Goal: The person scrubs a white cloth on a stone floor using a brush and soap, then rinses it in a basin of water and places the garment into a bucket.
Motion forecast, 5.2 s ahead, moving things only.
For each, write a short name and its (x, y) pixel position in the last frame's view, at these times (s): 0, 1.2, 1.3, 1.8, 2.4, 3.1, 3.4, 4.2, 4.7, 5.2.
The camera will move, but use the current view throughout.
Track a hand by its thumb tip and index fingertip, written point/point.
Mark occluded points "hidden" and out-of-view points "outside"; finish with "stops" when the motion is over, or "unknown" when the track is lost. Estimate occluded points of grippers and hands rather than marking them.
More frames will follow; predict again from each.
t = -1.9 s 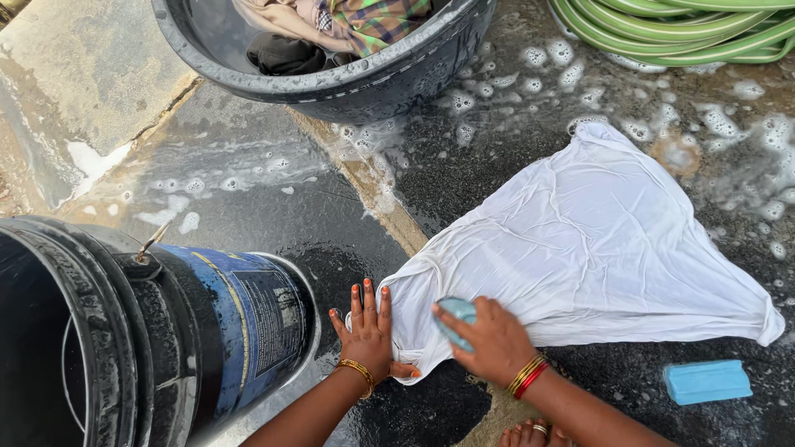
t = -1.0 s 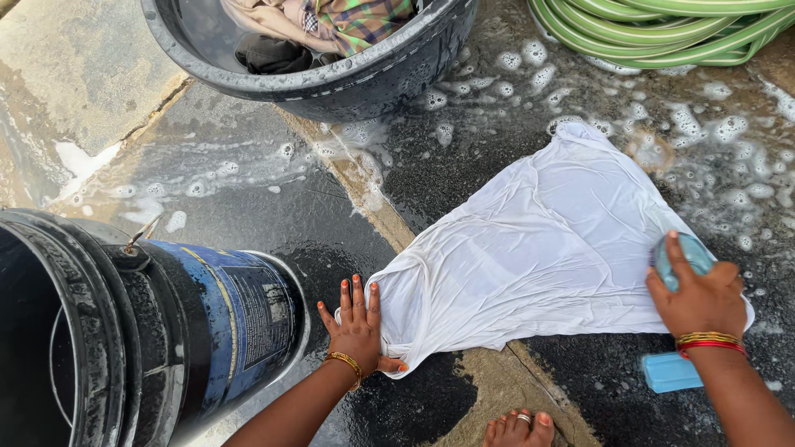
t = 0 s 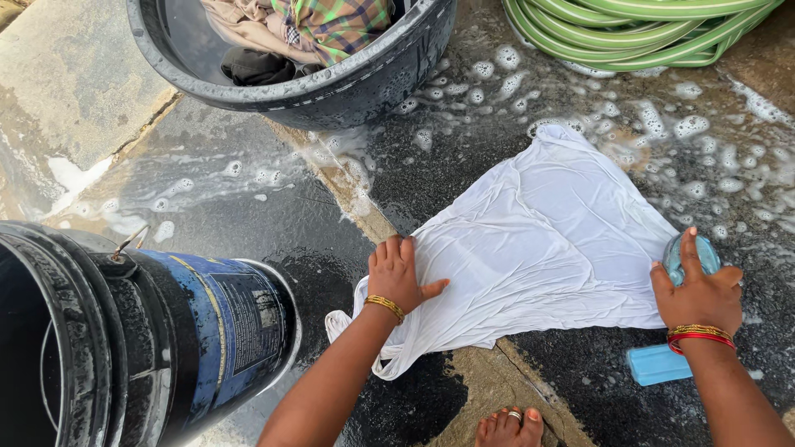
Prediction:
white cloth garment: (534, 248) (484, 310) (487, 303) (499, 318) (492, 316) (483, 315) (492, 315) (502, 296) (498, 303) (503, 305)
oval light-blue scrub brush: (691, 260) (491, 287) (547, 244) (461, 267) (424, 250) (438, 204) (459, 213) (458, 351) (529, 325) (779, 253)
left hand: (450, 291)/(407, 243) (425, 395)/(407, 378) (426, 394)/(407, 378) (429, 393)/(410, 379) (429, 393)/(410, 381) (428, 396)/(408, 383) (428, 394)/(411, 382) (426, 391)/(408, 378) stops
right hand: (652, 267)/(689, 233) (485, 312)/(473, 273) (520, 273)/(521, 233) (473, 291)/(460, 255) (444, 279)/(427, 244) (455, 239)/(445, 200) (465, 250)/(469, 208) (480, 363)/(464, 318) (523, 348)/(515, 306) (724, 256)/(772, 229)

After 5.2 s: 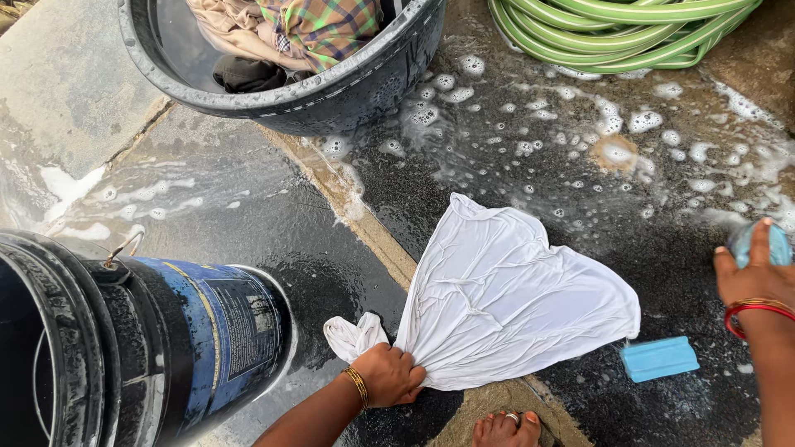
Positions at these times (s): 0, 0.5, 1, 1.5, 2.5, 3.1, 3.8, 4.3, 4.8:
white cloth garment: (497, 304) (497, 305) (499, 306) (560, 273) (581, 208) (478, 247) (485, 236) (459, 291) (435, 316)
oval light-blue scrub brush: (760, 246) (771, 262) (771, 262) (771, 262) (771, 262) (771, 262) (654, 232) (425, 305) (446, 282)
left hand: (421, 390)/(405, 376) (462, 305)/(437, 273) (497, 257)/(482, 249) (594, 281)/(584, 272) (407, 248)/(427, 211) (417, 354)/(390, 300) (411, 300)/(424, 279) (400, 397)/(388, 391) (401, 396)/(389, 394)
right hand: (711, 250)/(756, 222) (572, 309)/(597, 283) (558, 286)/(549, 281) (572, 322)/(584, 247) (787, 99)/outside (689, 226)/(741, 228) (652, 229)/(692, 216) (431, 337)/(409, 309) (450, 317)/(438, 284)

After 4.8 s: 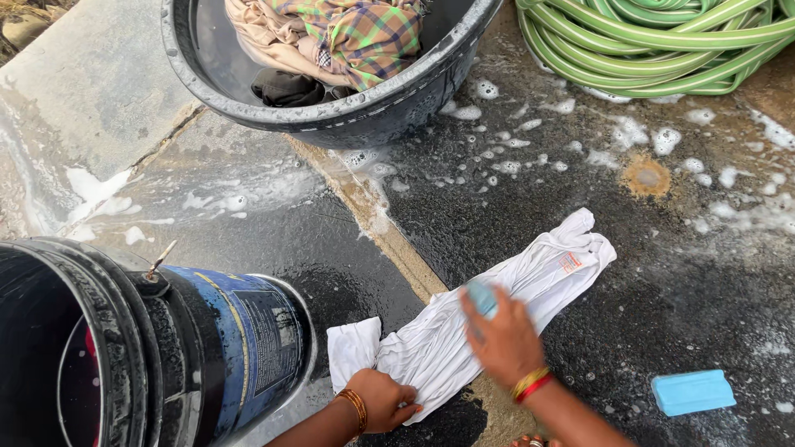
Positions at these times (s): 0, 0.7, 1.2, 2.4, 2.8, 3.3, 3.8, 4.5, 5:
white cloth garment: (453, 329) (462, 312) (462, 324) (468, 323) (473, 315) (460, 330) (466, 317) (477, 312) (493, 331)
oval light-blue scrub brush: (481, 302) (457, 323) (573, 220) (607, 209) (447, 363) (513, 292) (591, 223) (542, 283) (541, 280)
left hand: (417, 410)/(405, 407) (417, 407)/(404, 404) (415, 406)/(399, 405) (418, 406)/(401, 405) (419, 404)/(401, 404) (417, 404)/(400, 404) (459, 379)/(429, 345) (489, 339)/(449, 301) (478, 371)/(474, 346)
right hand: (470, 332)/(459, 298) (457, 352)/(441, 316) (544, 244)/(548, 210) (572, 230)/(576, 197) (452, 373)/(434, 340) (493, 320)/(491, 284) (567, 244)/(573, 209) (512, 300)/(521, 260) (511, 304)/(520, 264)

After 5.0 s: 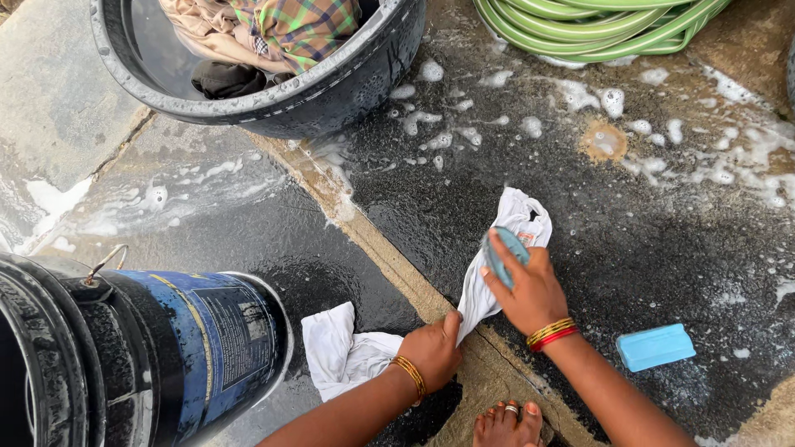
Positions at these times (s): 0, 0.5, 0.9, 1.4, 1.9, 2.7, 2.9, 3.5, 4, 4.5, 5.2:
white cloth garment: (470, 310) (465, 335) (461, 340) (452, 342) (466, 336) (469, 340) (467, 339) (470, 338) (463, 340) (468, 338) (449, 344)
oval light-blue scrub brush: (506, 255) (509, 208) (485, 275) (473, 314) (612, 180) (643, 217) stops
blue soap bar: (656, 346) (656, 346) (656, 346) (656, 346) (656, 346) (648, 342) (634, 347) (487, 226) (476, 307) (640, 306) (640, 306)
left hand: (457, 352)/(452, 327) (452, 383)/(456, 354) (455, 375)/(462, 357) (456, 372)/(463, 355) (454, 374)/(462, 355) (454, 377)/(461, 359) (455, 378)/(461, 358) (458, 379)/(463, 360) (459, 377)/(465, 362) (455, 378)/(461, 361) (453, 381)/(458, 364)
right hand: (482, 281)/(489, 242) (489, 232)/(489, 196) (478, 291)/(466, 256) (470, 324)/(461, 286) (586, 196)/(607, 158) (652, 348)/(685, 315) (637, 343)/(653, 316) (499, 235)/(477, 213) (491, 315)/(468, 295) (514, 308)/(514, 274) (456, 337)/(457, 295)

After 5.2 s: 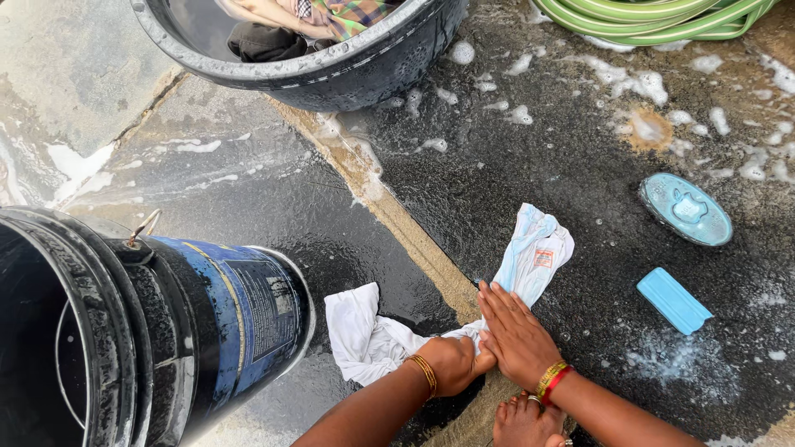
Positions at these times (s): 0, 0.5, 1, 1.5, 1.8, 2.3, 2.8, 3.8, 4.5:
white cloth garment: (472, 329) (490, 324) (492, 322) (492, 323) (491, 322) (492, 324) (491, 322) (490, 272) (480, 291)
oval light-blue scrub brush: (686, 209) (686, 209) (686, 209) (686, 209) (686, 209) (686, 209) (686, 209) (678, 203) (575, 173)
left hand: (475, 365)/(479, 350) (475, 362)/(482, 347) (474, 363)/(481, 346) (473, 362)/(481, 346) (474, 363)/(482, 347) (474, 363)/(482, 347) (474, 361)/(482, 345) (478, 324)/(475, 287) (442, 343)/(450, 334)
right hand: (481, 322)/(483, 281) (493, 280)/(509, 239) (496, 280)/(536, 237) (486, 259)/(510, 211) (491, 265)/(522, 226) (507, 224)/(539, 188) (516, 259)/(530, 245) (645, 224)/(693, 175) (544, 197)/(554, 157)

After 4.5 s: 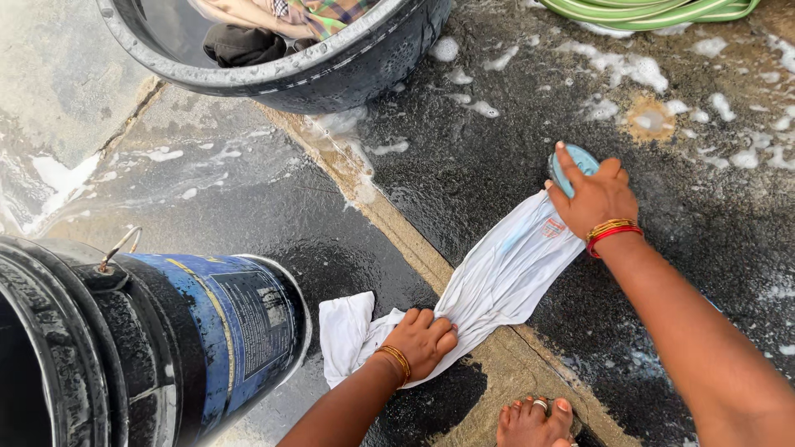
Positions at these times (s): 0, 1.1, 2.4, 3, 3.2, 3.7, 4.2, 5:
white cloth garment: (478, 292) (471, 290) (469, 295) (467, 295) (466, 278) (472, 279) (478, 303) (457, 311)
oval light-blue scrub brush: (575, 169) (555, 205) (540, 202) (534, 213) (478, 309) (622, 183) (623, 183) (499, 218)
left hand: (441, 347)/(449, 337) (440, 343)/(445, 335) (438, 345)/(443, 340) (440, 345)/(445, 336) (439, 343)/(444, 335) (484, 327)/(454, 285) (457, 354)/(451, 329) (441, 368)/(434, 350)
right hand: (544, 194)/(553, 151) (530, 228)/(531, 188) (514, 226)/(517, 184) (507, 239)/(509, 197) (477, 317)/(462, 279) (589, 198)/(613, 156) (582, 197)/(608, 158) (476, 241)/(480, 201)

